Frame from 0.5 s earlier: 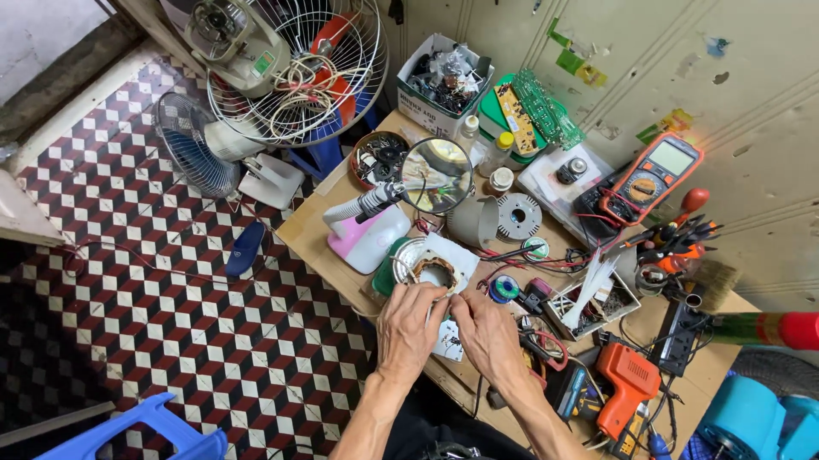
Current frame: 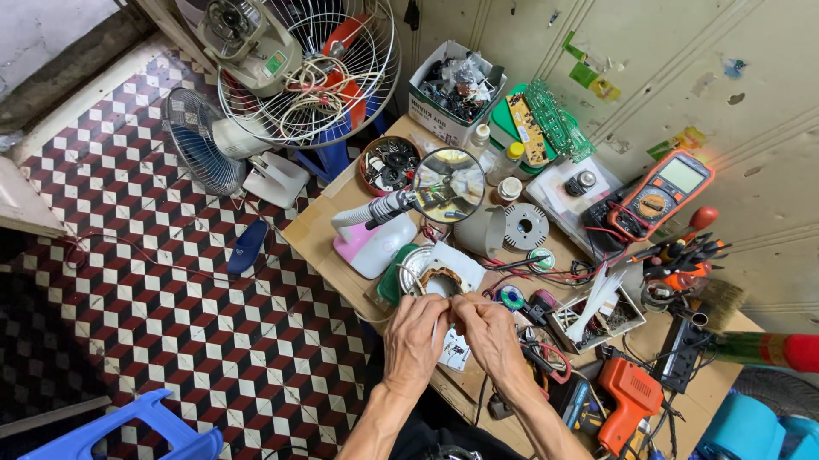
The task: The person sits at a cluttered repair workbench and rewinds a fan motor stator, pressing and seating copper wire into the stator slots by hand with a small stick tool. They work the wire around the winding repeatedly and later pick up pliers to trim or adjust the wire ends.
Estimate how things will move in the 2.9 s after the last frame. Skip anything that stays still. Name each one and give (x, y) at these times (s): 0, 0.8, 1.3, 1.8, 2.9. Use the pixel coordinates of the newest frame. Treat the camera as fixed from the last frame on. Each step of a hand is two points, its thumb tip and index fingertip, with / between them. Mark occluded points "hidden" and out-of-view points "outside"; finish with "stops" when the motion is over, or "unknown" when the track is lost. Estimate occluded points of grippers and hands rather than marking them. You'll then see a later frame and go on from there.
thin pale winding wire: hidden (407, 274) (410, 272) (422, 279) (422, 282)
left hand: (442, 315)/(443, 303) (391, 285)/(393, 268) (409, 295)/(411, 281) (409, 288)/(420, 288) (420, 293)/(422, 295)
right hand: (460, 297)/(459, 326) (430, 361)/(424, 370) (417, 324)/(415, 322) (418, 301)/(420, 297) (418, 304)/(434, 292)

